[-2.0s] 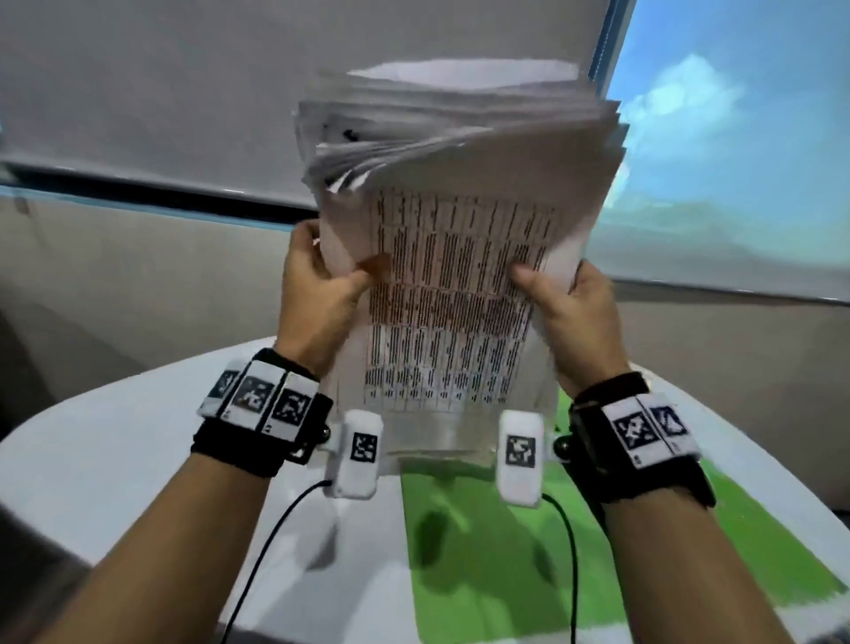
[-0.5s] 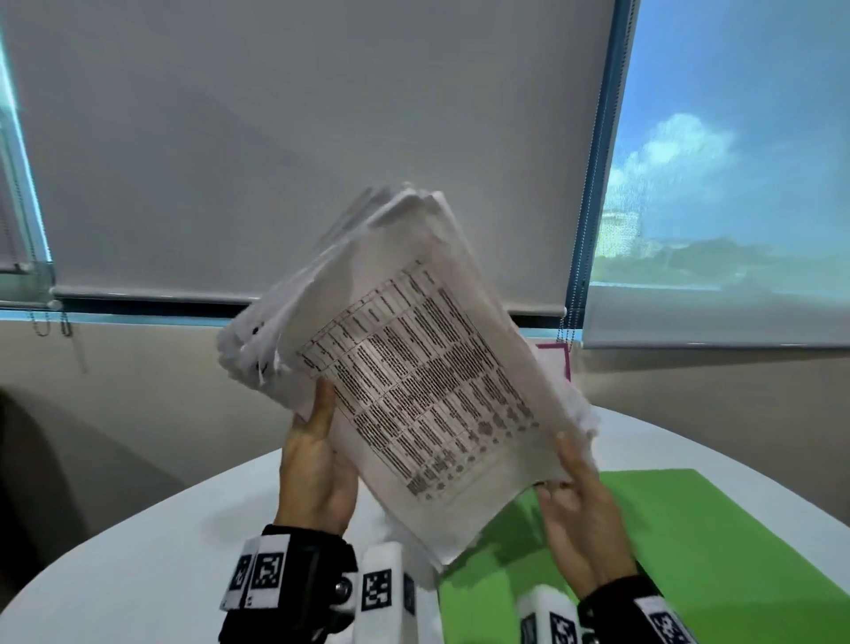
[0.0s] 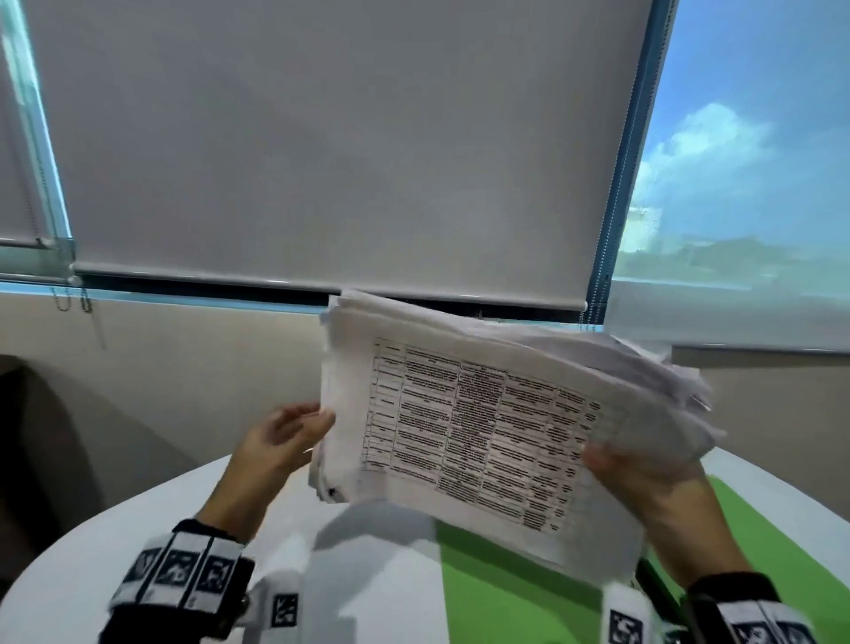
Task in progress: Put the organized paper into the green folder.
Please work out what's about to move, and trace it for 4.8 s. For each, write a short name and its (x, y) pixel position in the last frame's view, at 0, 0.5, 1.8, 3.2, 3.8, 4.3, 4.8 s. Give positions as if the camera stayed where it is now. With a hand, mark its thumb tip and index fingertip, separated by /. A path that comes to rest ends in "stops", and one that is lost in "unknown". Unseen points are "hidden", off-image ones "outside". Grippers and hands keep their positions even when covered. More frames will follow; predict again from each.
stack of printed white papers: (494, 438) (451, 482) (440, 437) (498, 617) (470, 563) stops
left hand: (333, 415)/(329, 406) (348, 436)/(337, 413) (354, 425)/(346, 407) (421, 479)/(410, 457) (423, 458)/(406, 470) (433, 453)/(412, 460) (414, 474)/(418, 457)
right hand: (590, 465)/(591, 431) (580, 454)/(596, 419) (494, 421)/(507, 379) (481, 496)/(490, 476) (433, 480)/(443, 472) (442, 477)/(441, 463) (458, 477)/(451, 471)

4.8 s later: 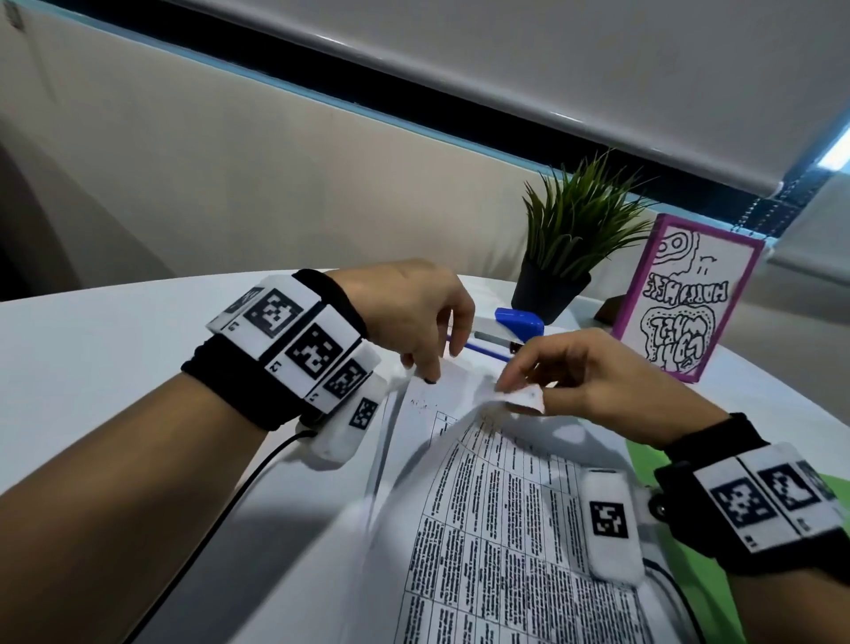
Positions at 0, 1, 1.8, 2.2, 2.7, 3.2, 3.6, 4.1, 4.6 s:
stack of printed white papers: (498, 531) (505, 537) (512, 550) (509, 551) (513, 550) (515, 545) (515, 544) stops
left hand: (439, 377)/(451, 354) (521, 330)/(449, 341) (499, 354)/(450, 358) (433, 382)/(423, 363) (451, 362)/(439, 357) (497, 337)/(439, 355) (466, 381)/(452, 373) (527, 346)/(493, 368) (470, 364)/(444, 362)
right hand: (512, 404)/(502, 391) (511, 399)/(507, 388) (524, 422)/(517, 413) (536, 418)/(520, 411) (533, 432)/(534, 426) (537, 429)/(536, 421) (537, 425)/(535, 418) (544, 410)/(526, 374) (540, 431)/(523, 419)

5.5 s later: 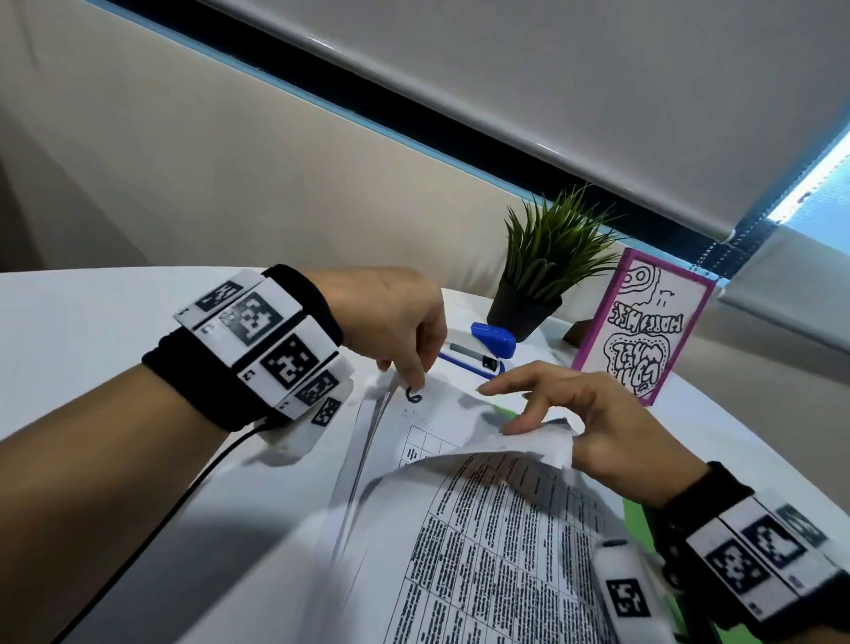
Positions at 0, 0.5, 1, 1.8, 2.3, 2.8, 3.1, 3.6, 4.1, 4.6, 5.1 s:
left hand: (430, 381)/(418, 372) (475, 360)/(437, 373) (460, 377)/(444, 376) (477, 376)/(465, 386) (436, 381)/(426, 370) (472, 363)/(434, 376) (444, 359)/(429, 370) (484, 345)/(467, 370) (417, 382)/(421, 377) (467, 356)/(444, 367) (446, 379)/(430, 376)
right hand: (512, 453)/(513, 446) (517, 451)/(509, 435) (508, 451)/(502, 437) (506, 440)/(486, 418) (517, 449)/(502, 436) (519, 449)/(507, 436) (522, 453)/(512, 413) (510, 442)/(509, 435) (516, 426)/(507, 424) (510, 437)/(495, 408) (524, 461)/(545, 455)

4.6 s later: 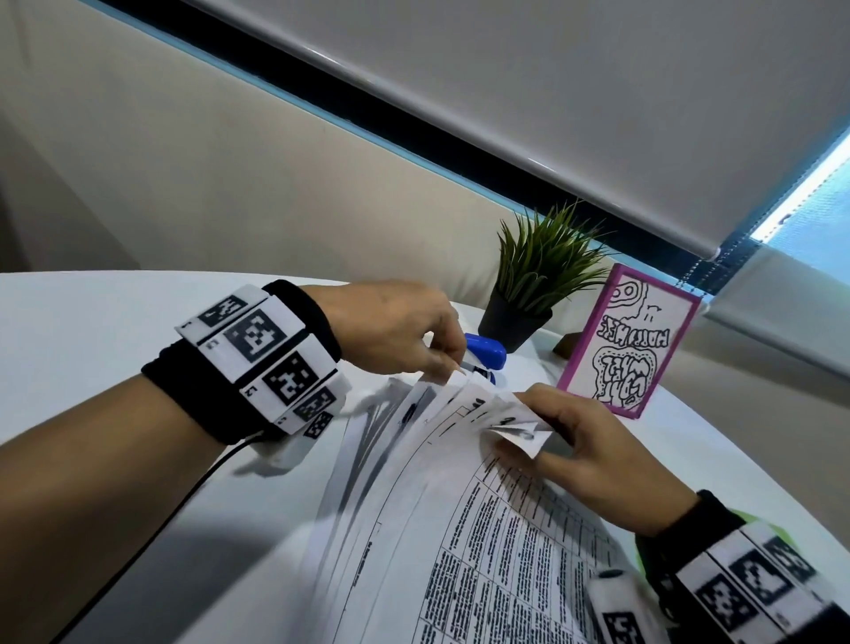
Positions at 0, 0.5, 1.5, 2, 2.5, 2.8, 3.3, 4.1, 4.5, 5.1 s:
left hand: (459, 367)/(436, 379) (438, 390)/(422, 386) (484, 348)/(419, 381) (492, 364)/(423, 391) (411, 394)/(409, 383) (457, 374)/(426, 370) (495, 363)/(429, 377) (465, 424)/(443, 412) (446, 379)/(432, 395) (475, 416)/(426, 372)
right hand: (501, 450)/(486, 420) (514, 474)/(535, 468) (524, 470)/(558, 461) (515, 467)/(507, 383) (511, 464)/(501, 445) (508, 480)/(509, 469) (511, 474)/(516, 468) (511, 480)/(517, 463) (511, 474)/(524, 465) (507, 472)/(525, 466)

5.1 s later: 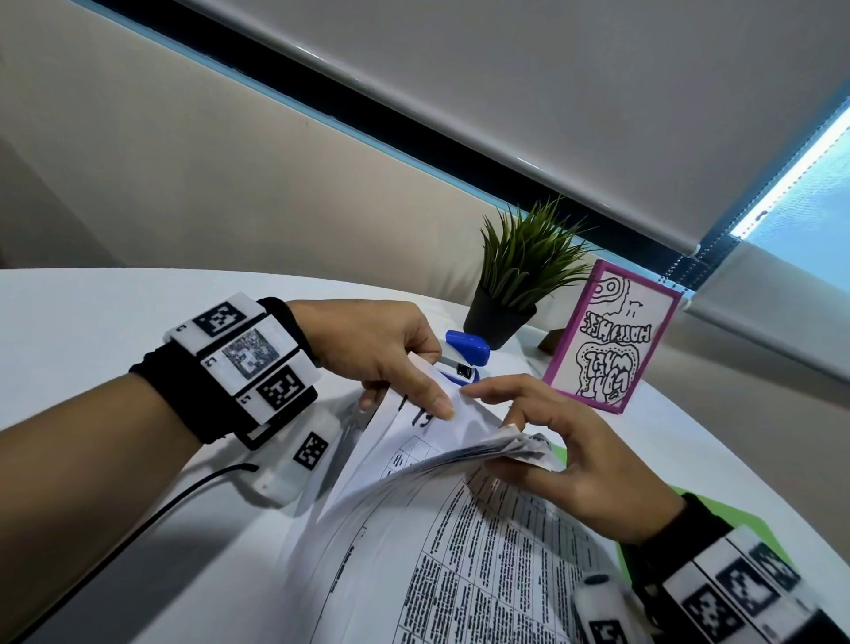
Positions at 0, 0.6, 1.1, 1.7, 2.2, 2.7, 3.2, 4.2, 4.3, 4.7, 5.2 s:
left hand: (455, 411)/(406, 367) (444, 381)/(410, 389) (416, 393)/(389, 390) (483, 381)/(425, 378) (456, 364)/(417, 388) (466, 334)/(430, 374) (408, 387)/(417, 370) (426, 384)/(435, 374) (435, 390)/(434, 371) (432, 372)/(436, 364) (404, 381)/(431, 374)
right hand: (488, 468)/(506, 461) (498, 470)/(495, 377) (499, 474)/(516, 464) (494, 467)/(504, 466) (531, 483)/(515, 453) (511, 459)/(496, 446) (501, 471)/(525, 458) (490, 469)/(474, 386) (485, 466)/(468, 414) (491, 463)/(478, 412) (487, 473)/(470, 409)

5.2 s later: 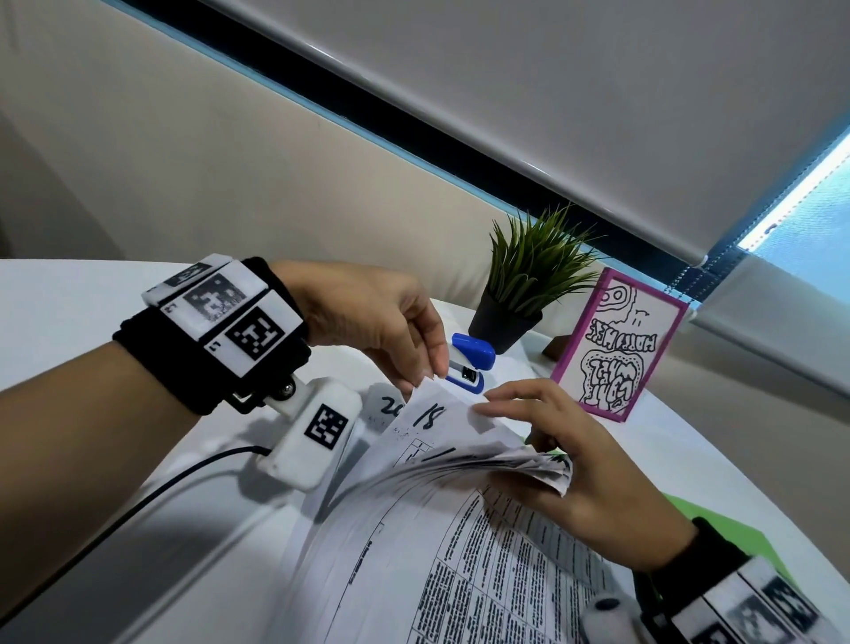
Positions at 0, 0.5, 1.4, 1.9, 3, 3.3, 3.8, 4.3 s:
left hand: (412, 383)/(439, 378) (434, 382)/(444, 368) (424, 401)/(422, 380) (467, 369)/(429, 384) (432, 393)/(415, 392) (478, 386)/(460, 388) (419, 399)/(398, 392) (453, 383)/(433, 378)
right hand: (492, 478)/(477, 414) (495, 491)/(493, 475) (501, 469)/(493, 456) (501, 476)/(494, 466) (496, 468)/(485, 465) (498, 463)/(490, 447) (495, 472)/(494, 454) (489, 476)/(469, 430)

